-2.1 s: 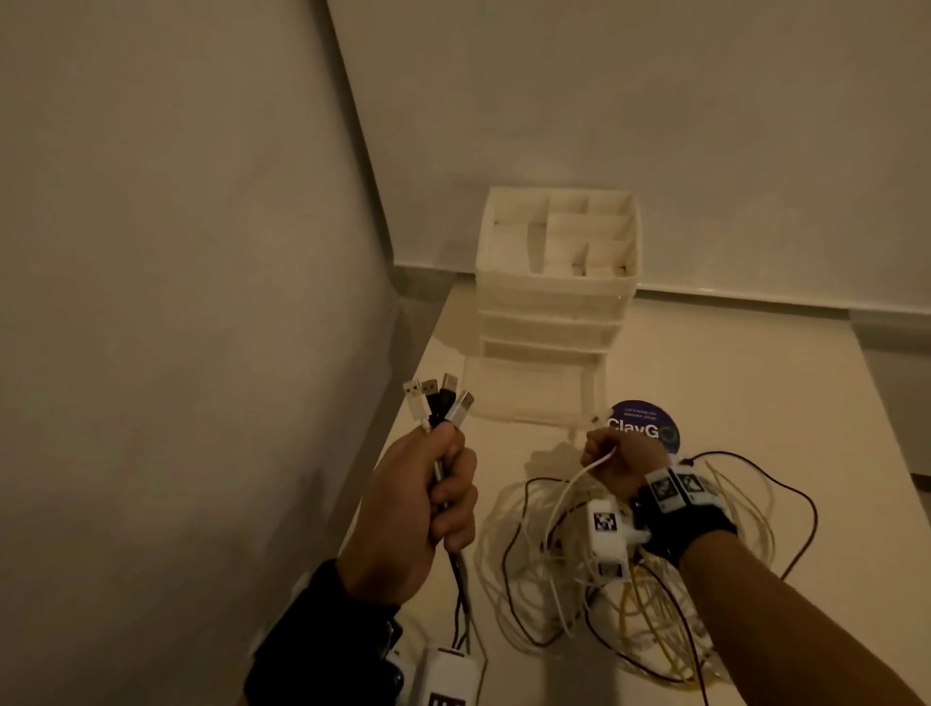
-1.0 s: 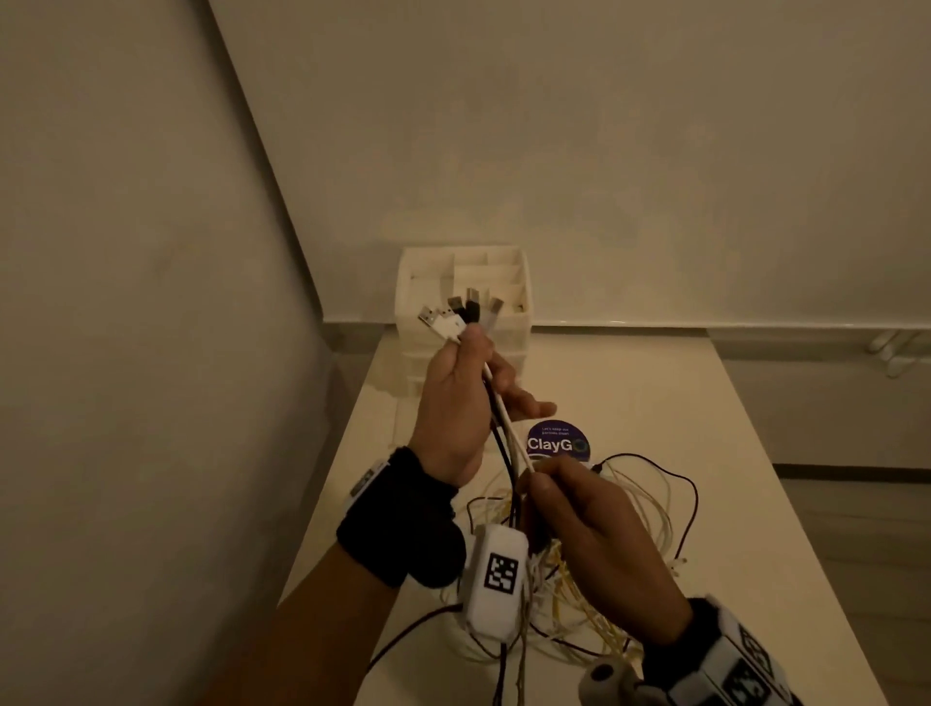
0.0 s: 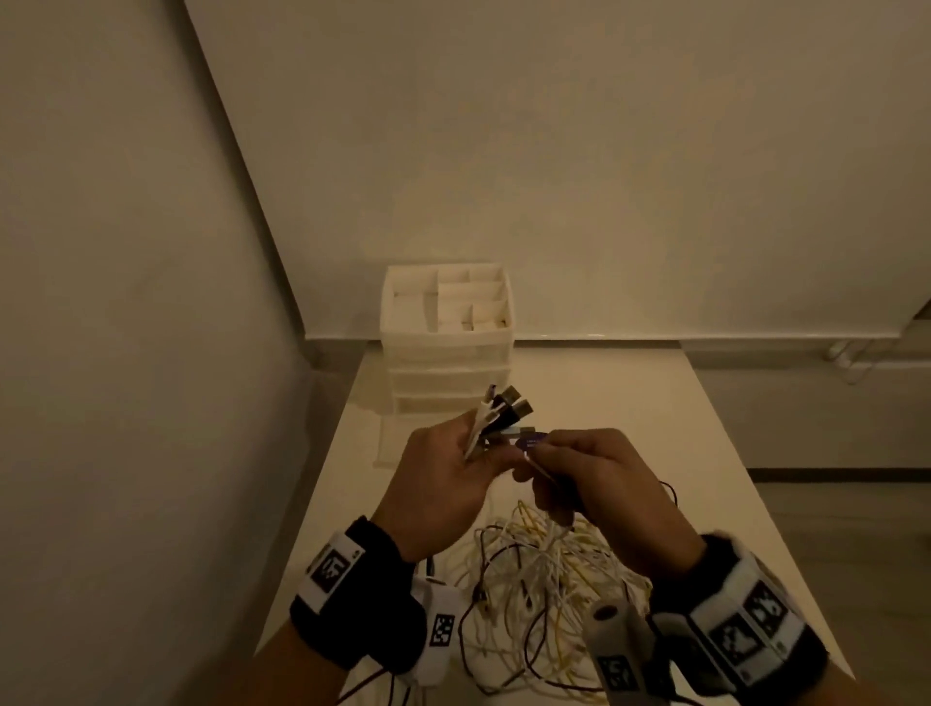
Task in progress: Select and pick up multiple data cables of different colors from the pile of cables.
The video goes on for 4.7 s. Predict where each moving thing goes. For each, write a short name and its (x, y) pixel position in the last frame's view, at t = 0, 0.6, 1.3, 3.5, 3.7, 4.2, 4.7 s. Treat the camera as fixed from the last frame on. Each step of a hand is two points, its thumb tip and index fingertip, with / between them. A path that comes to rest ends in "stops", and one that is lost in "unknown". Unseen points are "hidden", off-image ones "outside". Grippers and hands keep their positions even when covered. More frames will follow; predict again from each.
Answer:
bunch of USB cables: (483, 429) (327, 340) (480, 389) hidden (299, 477) (164, 435) (176, 484)
white data cable: (529, 460) (477, 386) (525, 430) hidden hidden hidden hidden
left hand: (520, 447)/(522, 443) (375, 333)/(358, 335) (498, 385)/(496, 376) unknown
right hand: (539, 448)/(523, 483) (540, 488)/(540, 524) (536, 454)/(521, 461) unknown

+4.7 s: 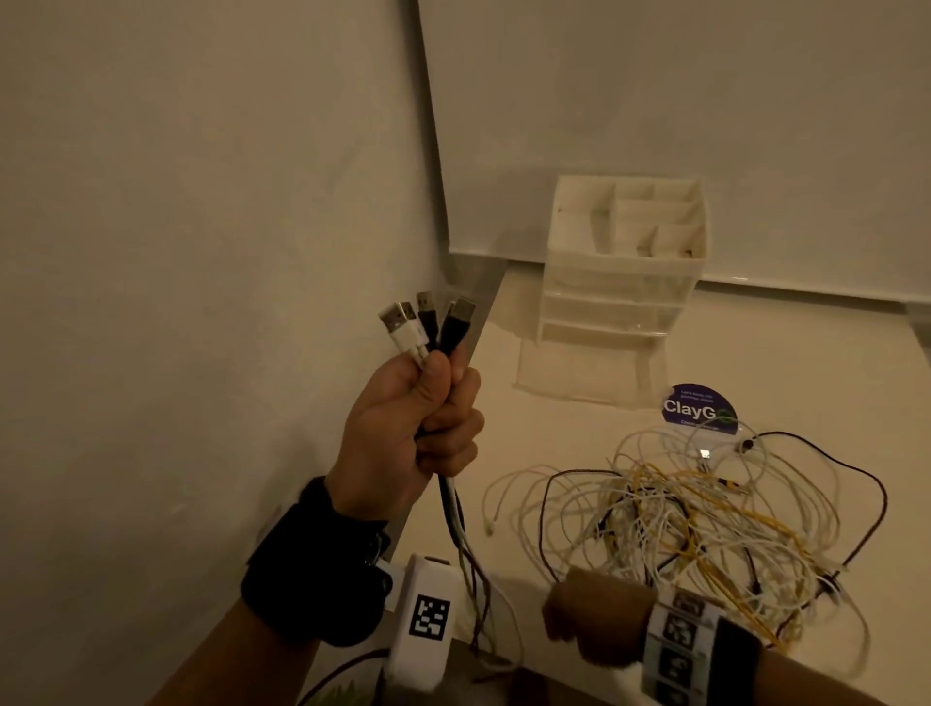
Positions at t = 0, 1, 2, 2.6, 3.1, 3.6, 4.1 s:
bunch of USB cables: (433, 364) (661, 283) (654, 169) (812, 331) (681, 223) (861, 337) (688, 226)
white data cable: hidden (766, 325) (735, 362) (879, 363) (812, 366) outside (760, 340)
left hand: (451, 347)/(457, 385) (689, 251)/(668, 304) (670, 125)/(680, 184) (851, 339)/(855, 341) (732, 218)/(719, 208) (900, 347)/(917, 376) (741, 207)/(728, 233)
right hand: (597, 636)/(569, 637) (762, 367)/(732, 346) (767, 442)/(765, 475) (897, 369)/(875, 415) (848, 440)/(849, 488) outside/(906, 412) (842, 428)/(838, 462)

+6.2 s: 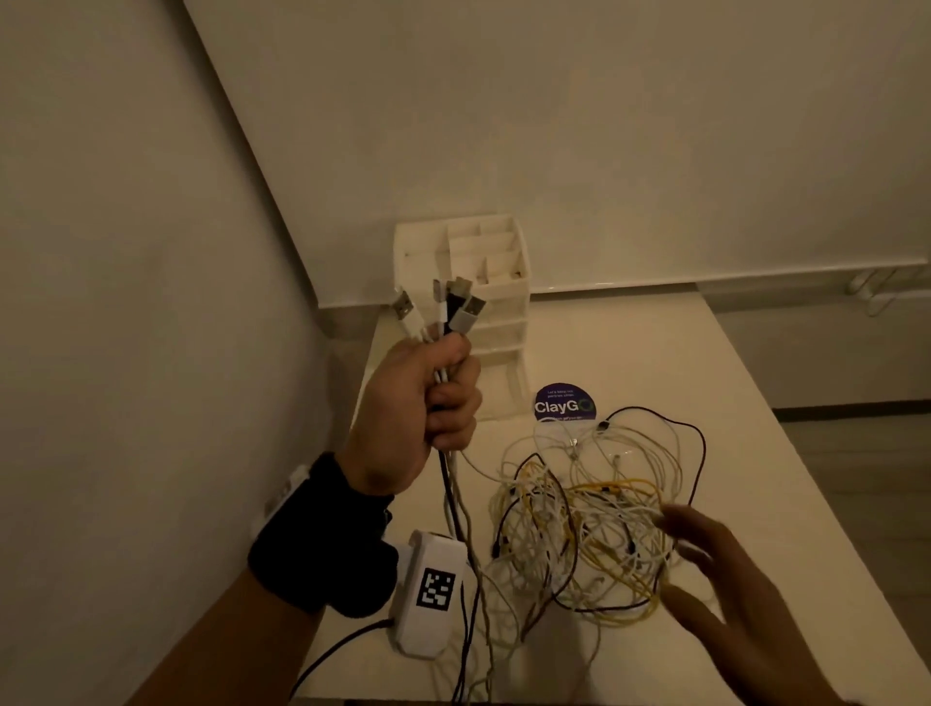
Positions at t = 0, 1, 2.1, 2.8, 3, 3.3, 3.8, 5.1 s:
bunch of USB cables: (442, 349) (435, 336) (586, 344) (607, 331) (611, 334) (601, 343) (450, 253) (435, 270)
white data cable: hidden (747, 624) (752, 543) (758, 338) (689, 324) (663, 336) (596, 355) (614, 339)
left hand: (460, 341)/(428, 367) (463, 322)/(463, 364) (624, 329)/(593, 365) (627, 319)/(613, 346) (649, 322)/(638, 347) (614, 321)/(622, 365) (449, 225)/(468, 265) (479, 245)/(469, 285)
right hand: (652, 583)/(657, 500) (491, 667)/outside (727, 599)/(698, 559) (699, 382)/(680, 363) (649, 356)/(641, 336) (614, 363)/(649, 369) (604, 445)/(606, 468) (623, 416)/(637, 443)

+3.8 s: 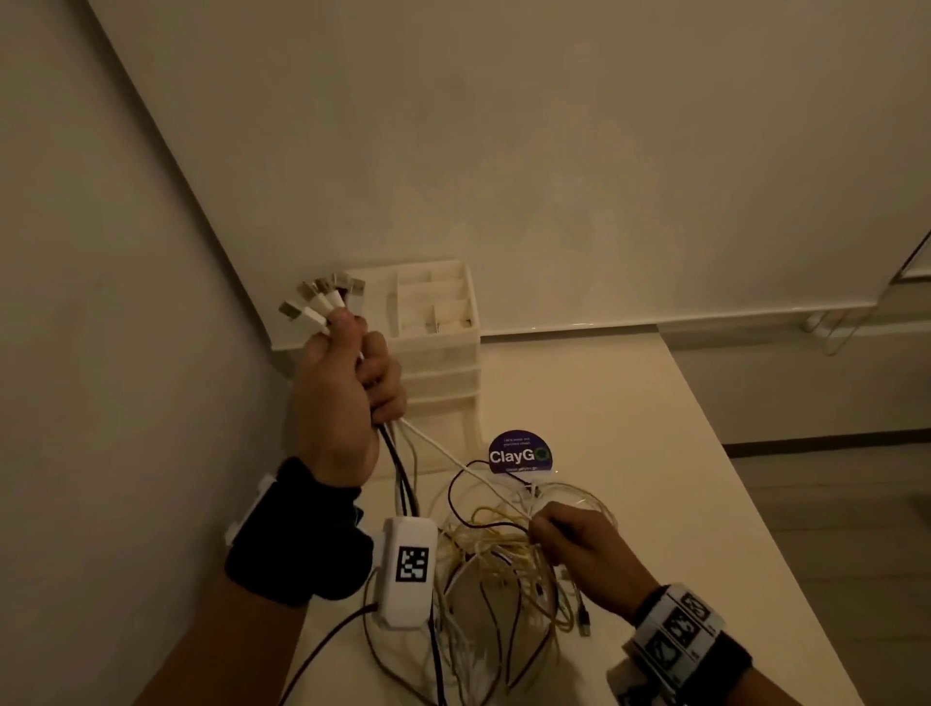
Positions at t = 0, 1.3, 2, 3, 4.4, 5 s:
bunch of USB cables: (343, 335) (329, 351) (463, 390) (482, 428) (306, 439) (201, 443)
white data cable: (465, 469) (494, 443) (525, 410) (508, 446) hidden hidden
left hand: (343, 304)/(361, 348) (376, 324)/(371, 363) (494, 386)/(502, 403) (477, 435)/(475, 467) (338, 430)/(302, 487) (247, 409)/(206, 493)
right hand: (535, 519)/(536, 545) (553, 488)/(566, 519) (546, 421)/(524, 457) (519, 448)/(519, 478) outside/(557, 645) outside

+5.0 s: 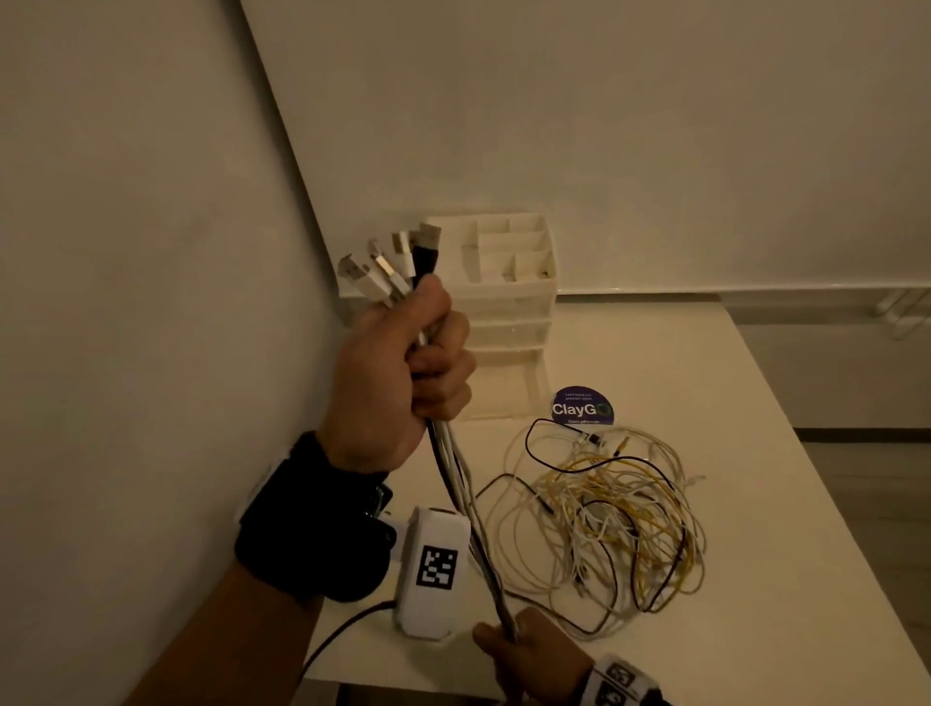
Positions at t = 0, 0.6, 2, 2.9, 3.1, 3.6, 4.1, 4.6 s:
bunch of USB cables: (412, 313) (574, 279) (601, 265) (508, 258) (436, 226) (615, 324) (555, 254) (495, 256)
yellow data cable: (626, 517) (626, 517) (731, 383) (564, 334) (546, 361) (651, 390) (611, 315) (570, 336)
left hand: (445, 290)/(419, 355) (606, 268)/(565, 318) (616, 252)/(613, 298) (513, 230)/(536, 265) (440, 196)/(461, 237) (647, 337)/(646, 344) (582, 244)/(587, 280) (534, 248)/(525, 259)
right hand: (465, 621)/(504, 673) (582, 671)/(579, 666) (775, 264)/(756, 275) (602, 384)/(594, 399) (620, 436)/(631, 467) (651, 332)/(646, 366) (643, 371)/(638, 397) (649, 375)/(668, 410)

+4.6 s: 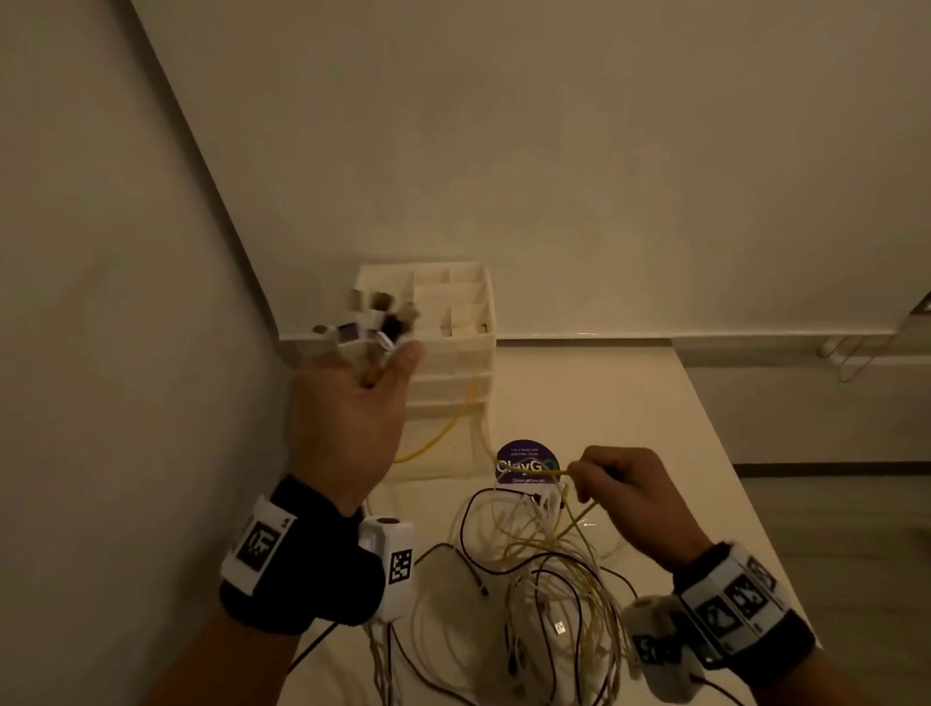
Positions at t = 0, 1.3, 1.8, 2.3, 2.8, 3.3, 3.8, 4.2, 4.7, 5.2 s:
bunch of USB cables: (374, 346) (303, 369) (284, 399) (257, 443) (214, 512) (272, 500) (446, 483) (484, 466) (439, 424) (490, 418)
yellow data cable: (477, 422) (441, 448) (417, 505) (386, 575) (347, 666) (425, 654) outside outside (499, 664) (504, 587)
black data cable: (553, 556) (553, 556) (553, 556) (553, 556) (553, 556) (553, 556) (553, 556) (621, 606) (689, 634) (570, 537)
left hand: (415, 339)/(413, 346) (327, 342)/(348, 391) unknown
right hand: (566, 463)/(585, 505) (597, 612)/(603, 646) unknown

